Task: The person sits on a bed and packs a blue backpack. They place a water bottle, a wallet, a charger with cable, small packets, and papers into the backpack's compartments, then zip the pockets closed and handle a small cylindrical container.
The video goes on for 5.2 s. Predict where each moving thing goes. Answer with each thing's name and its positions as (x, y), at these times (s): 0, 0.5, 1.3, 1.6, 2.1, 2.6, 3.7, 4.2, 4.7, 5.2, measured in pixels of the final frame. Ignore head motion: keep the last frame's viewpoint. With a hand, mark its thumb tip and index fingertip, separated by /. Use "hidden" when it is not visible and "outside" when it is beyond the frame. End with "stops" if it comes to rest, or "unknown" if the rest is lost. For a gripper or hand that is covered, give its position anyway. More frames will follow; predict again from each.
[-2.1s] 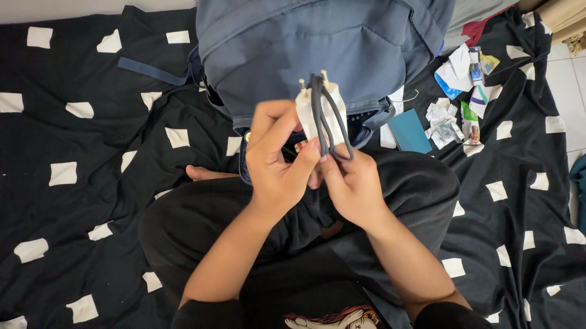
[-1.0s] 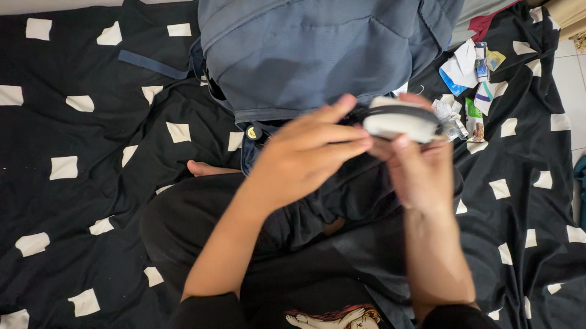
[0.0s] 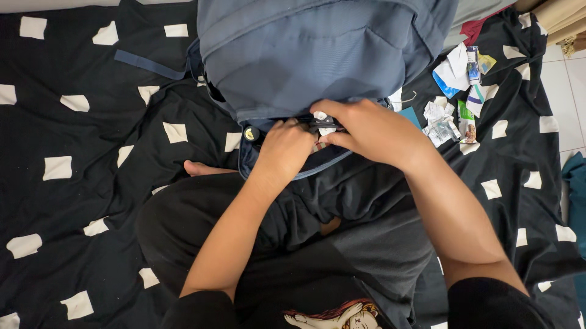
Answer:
blue backpack: (316, 59) (324, 58) (304, 64) (299, 61) (292, 64) (290, 64) (295, 66) (300, 63) stops
green and white tube: (467, 122) (467, 122) (467, 122) (467, 122) (467, 122) (467, 122) hidden (478, 133) (323, 112) (354, 143)
left hand: (313, 142)/(309, 141) (316, 150)/(311, 152) (302, 132)/(302, 131) (306, 125)/(303, 125) (314, 135)/(320, 120) (336, 148)/(348, 130) (361, 143)/(357, 128) (340, 134)/(334, 128) (343, 133)/(343, 124) (338, 147)/(339, 136)
right hand: (323, 141)/(314, 112) (325, 135)/(323, 123) (320, 125)/(320, 124) (399, 109)/(391, 119) (360, 139)/(359, 123) (362, 134)/(359, 142) (457, 117)/(463, 110) (478, 139)/(480, 146) (337, 161)/(346, 142) (374, 132)/(375, 131)

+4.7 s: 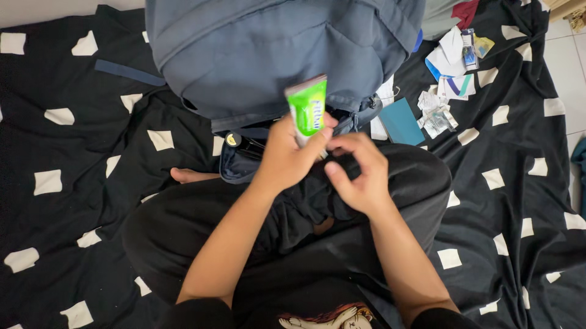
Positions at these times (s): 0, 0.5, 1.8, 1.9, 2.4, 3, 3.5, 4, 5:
green and white tube: (309, 110) (347, 139) (349, 136) (352, 139) (355, 126) (350, 116) (348, 116) (340, 122) hidden
left hand: (332, 130)/(332, 121) (330, 143)/(330, 133) (342, 146)/(349, 123) (343, 146)/(351, 125) (341, 127)/(347, 116) (343, 121)/(342, 117) (337, 121)/(334, 120) (343, 158)/(333, 147) (351, 124)/(344, 121)
right hand: (328, 159)/(337, 139) (369, 126)/(370, 124) (355, 177)/(357, 170) (355, 179)/(356, 171) (358, 177)/(359, 172) (356, 173)/(358, 168) (356, 170)/(358, 165) (355, 136)/(352, 123) (354, 126)/(362, 113)

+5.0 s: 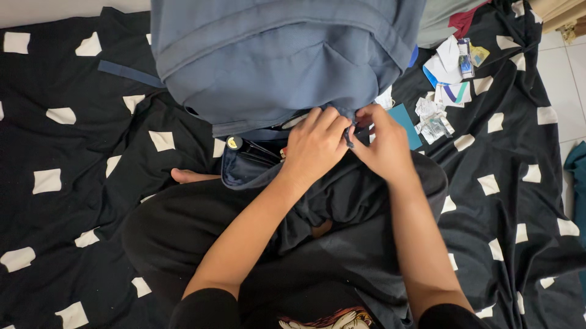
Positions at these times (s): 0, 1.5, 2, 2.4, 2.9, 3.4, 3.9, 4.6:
blue backpack: (284, 66) (304, 69) (298, 71) (297, 70) (285, 76) (290, 79) (294, 77) (298, 76)
teal booklet: (406, 125) (406, 125) (406, 125) (406, 125) (397, 127) (468, 86) (281, 152) (281, 149)
left hand: (350, 128)/(344, 125) (226, 138)/(219, 130) (244, 124)/(224, 124) (239, 120)/(220, 121) (234, 129)/(212, 126) (255, 138)/(218, 104) (251, 121)/(225, 111) (250, 125)/(227, 122)
right hand: (353, 131)/(361, 118) (260, 157)/(274, 160) (262, 147)/(274, 150) (368, 132)/(380, 131) (399, 135)/(415, 115) (462, 102)/(469, 92) (301, 152)/(304, 148) (292, 161)/(299, 152)

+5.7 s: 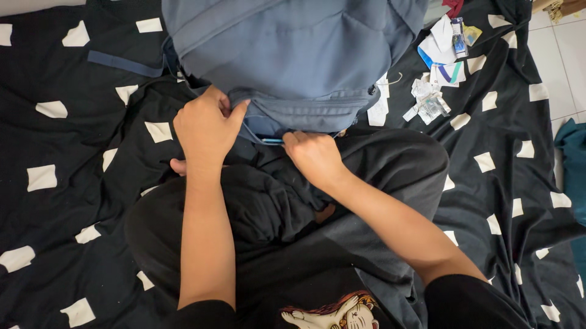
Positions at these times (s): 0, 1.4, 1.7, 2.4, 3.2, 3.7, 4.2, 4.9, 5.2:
blue backpack: (291, 60) (295, 47) (295, 47) (295, 47) (295, 47) (295, 47) (295, 47) (295, 47) (296, 59)
white paper receipt: (378, 105) (374, 106) (383, 89) (323, 108) (321, 129) (324, 116) (332, 126) (321, 130) (308, 133)
left hand: (246, 103)/(224, 110) (155, 82)/(162, 87) (162, 79)/(168, 85) (318, 124)/(317, 103) (298, 134)/(319, 130) (316, 128)/(313, 106) (312, 130)/(317, 119) (313, 136)/(315, 127) (298, 159)/(292, 145)
right hand: (284, 146)/(293, 144) (369, 103)/(384, 107) (384, 94)/(391, 93) (324, 140)/(336, 133) (345, 114)/(332, 99) (332, 120)/(325, 116) (331, 127)/(328, 125) (321, 135)/(317, 124) (323, 138)/(316, 127)

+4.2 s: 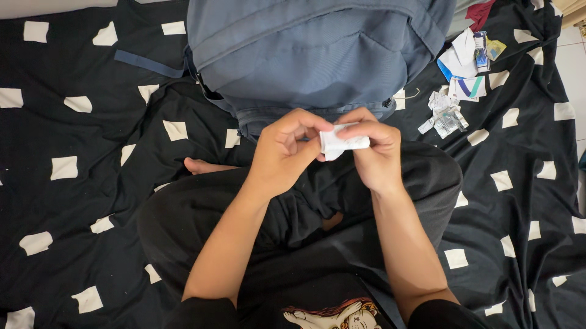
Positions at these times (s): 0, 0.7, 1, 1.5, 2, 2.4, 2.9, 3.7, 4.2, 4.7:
blue backpack: (313, 57) (313, 57) (312, 67) (309, 72) (311, 74) (304, 71) (303, 69) stops
white paper receipt: (342, 142) (339, 144) (326, 142) (315, 140) hidden hidden hidden hidden hidden hidden
crumpled gray banknote: (449, 122) (449, 122) (449, 122) (449, 122) (449, 122) (449, 122) (449, 122) (454, 104) (336, 138) (329, 136)
left hand: (324, 138)/(330, 127) (324, 144)/(327, 135) (308, 166)/(303, 151) (300, 145)/(300, 143) (305, 159)/(301, 155) (301, 155)/(299, 151) (318, 152)/(317, 144) (325, 137)/(328, 128) (335, 138)/(337, 145) (314, 133)/(330, 130)
right hand: (343, 136)/(340, 134) (333, 143)/(329, 132) (334, 146)/(328, 135) (326, 142)/(325, 139) (325, 157)/(327, 160) (323, 158)/(322, 156) (386, 136)/(380, 135) (466, 101)/(462, 100) (344, 135)/(353, 120) (337, 155)/(334, 136)

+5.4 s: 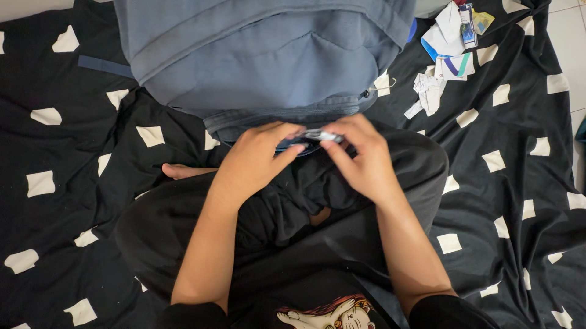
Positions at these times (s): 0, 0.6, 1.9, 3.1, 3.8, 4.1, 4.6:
blue backpack: (267, 64) (276, 66) (275, 62) (272, 47) stops
crumpled gray banknote: (318, 136) (298, 143) hidden hidden hidden hidden hidden
purple and white banknote: hidden hidden hidden hidden (464, 28) (364, 125) (320, 138)
left hand: (302, 151)/(300, 133) (288, 159)/(283, 149) (290, 153)/(284, 131) (230, 127)/(230, 122) (261, 121)/(252, 112) (326, 146)/(325, 129) (303, 121)/(318, 127)
right hand: (324, 142)/(326, 128) (310, 148)/(309, 141) (302, 151)/(303, 149) (379, 46)/(400, 35) (444, 38)/(472, 21) (362, 127)/(359, 119) (341, 134)/(318, 126)

